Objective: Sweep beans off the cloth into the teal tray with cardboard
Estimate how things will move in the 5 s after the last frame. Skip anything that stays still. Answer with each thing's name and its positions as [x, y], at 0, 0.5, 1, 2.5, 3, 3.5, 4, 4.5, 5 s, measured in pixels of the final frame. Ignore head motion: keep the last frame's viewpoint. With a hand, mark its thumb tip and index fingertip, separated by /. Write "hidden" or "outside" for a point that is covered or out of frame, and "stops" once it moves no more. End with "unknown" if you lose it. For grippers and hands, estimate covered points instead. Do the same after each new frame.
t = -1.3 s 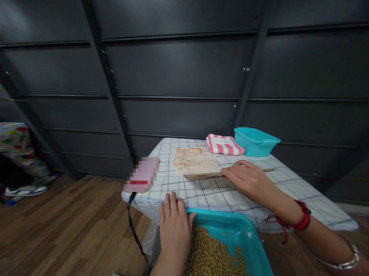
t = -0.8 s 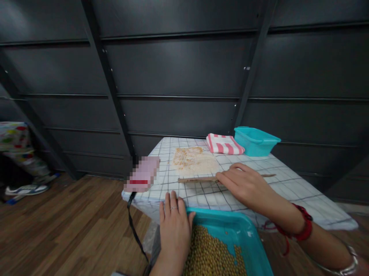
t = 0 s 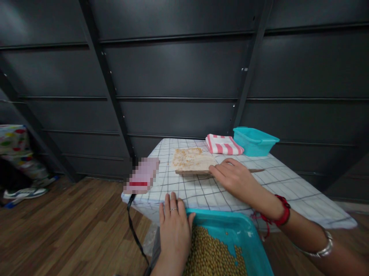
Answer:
brown cardboard strip: [219, 172] [237, 141] [221, 141] [193, 135] [192, 136] [191, 137] [190, 138] [185, 141] [188, 144]
right hand: [217, 170]/[211, 171] [235, 137]/[230, 135] [209, 140]/[211, 134] [186, 131]/[187, 125] unknown

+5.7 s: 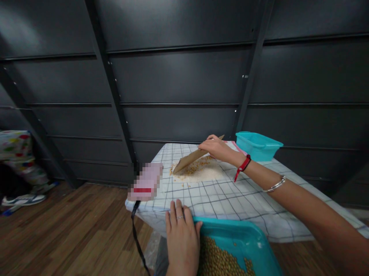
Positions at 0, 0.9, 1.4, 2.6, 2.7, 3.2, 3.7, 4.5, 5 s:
brown cardboard strip: [198, 155] [205, 160] [211, 160] [228, 167] [228, 167] [228, 172] [230, 173] [234, 173] [238, 174]
left hand: [193, 219]/[186, 208] [197, 218]/[187, 207] [201, 218]/[189, 206] stops
right hand: [205, 148]/[199, 152] [214, 154]/[208, 157] [226, 155]/[217, 157] [236, 162]/[222, 163] [236, 163]/[221, 164] [237, 166]/[221, 166] [237, 170]/[221, 171] [245, 168]/[229, 167] [249, 170]/[235, 170]

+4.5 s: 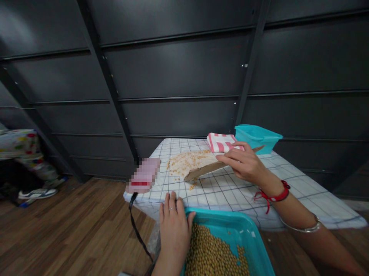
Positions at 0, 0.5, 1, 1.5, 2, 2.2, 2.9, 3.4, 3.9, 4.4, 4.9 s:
brown cardboard strip: [220, 165] [225, 165] [229, 170] [230, 173] [228, 176] [228, 175] [229, 178] [239, 175] [241, 177] stops
right hand: [231, 159]/[215, 158] [237, 161]/[222, 162] [244, 166]/[229, 167] [245, 168]/[231, 169] [243, 171]/[228, 172] [243, 170]/[228, 171] [245, 172]/[229, 173] [255, 171]/[239, 171] [255, 172]/[239, 172] [253, 171]/[238, 172] [257, 169]/[240, 171]

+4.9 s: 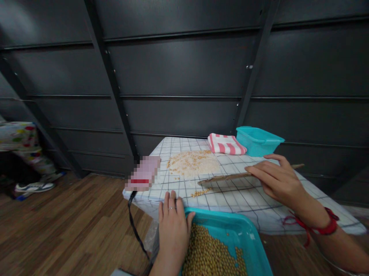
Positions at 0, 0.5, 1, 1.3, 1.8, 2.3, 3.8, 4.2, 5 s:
brown cardboard strip: [247, 177] [248, 178] [251, 180] [254, 185] [261, 206] [252, 187] [254, 194] [253, 194] [251, 189]
right hand: [262, 172]/[245, 172] [261, 175]/[245, 175] [263, 176]/[245, 176] [266, 182]/[249, 181] [283, 206]/[264, 210] [263, 183]/[244, 182] [273, 188]/[253, 192] [270, 189]/[253, 193] [263, 185]/[247, 187]

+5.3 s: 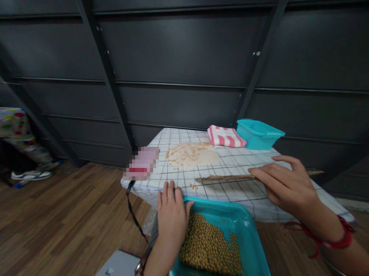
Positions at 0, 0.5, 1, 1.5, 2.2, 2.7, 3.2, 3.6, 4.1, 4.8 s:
brown cardboard strip: [255, 177] [250, 179] [252, 184] [249, 179] [245, 178] [243, 152] [230, 134] [231, 141] stops
right hand: [267, 174]/[247, 174] [259, 176]/[243, 177] [270, 180]/[253, 184] [260, 175]/[244, 177] [256, 176]/[242, 177] [249, 149]/[237, 146] [228, 129]/[219, 127] [233, 135]/[223, 133] [232, 138]/[221, 137] [237, 139]/[224, 138]

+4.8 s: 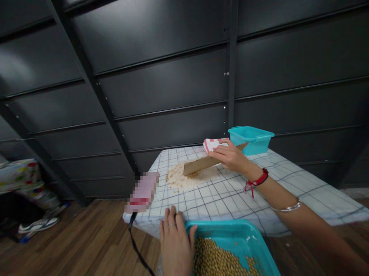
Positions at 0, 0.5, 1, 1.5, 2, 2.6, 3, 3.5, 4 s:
brown cardboard strip: [213, 160] [215, 162] [213, 166] [215, 171] [213, 174] [216, 178] [221, 180] stops
right hand: [219, 155]/[207, 156] [221, 154]/[209, 155] [222, 158]/[208, 160] [226, 162]/[212, 165] [227, 165]/[213, 168] [228, 168]/[214, 171] [233, 171]/[220, 175] [236, 173]/[220, 176] [236, 174]/[219, 177]

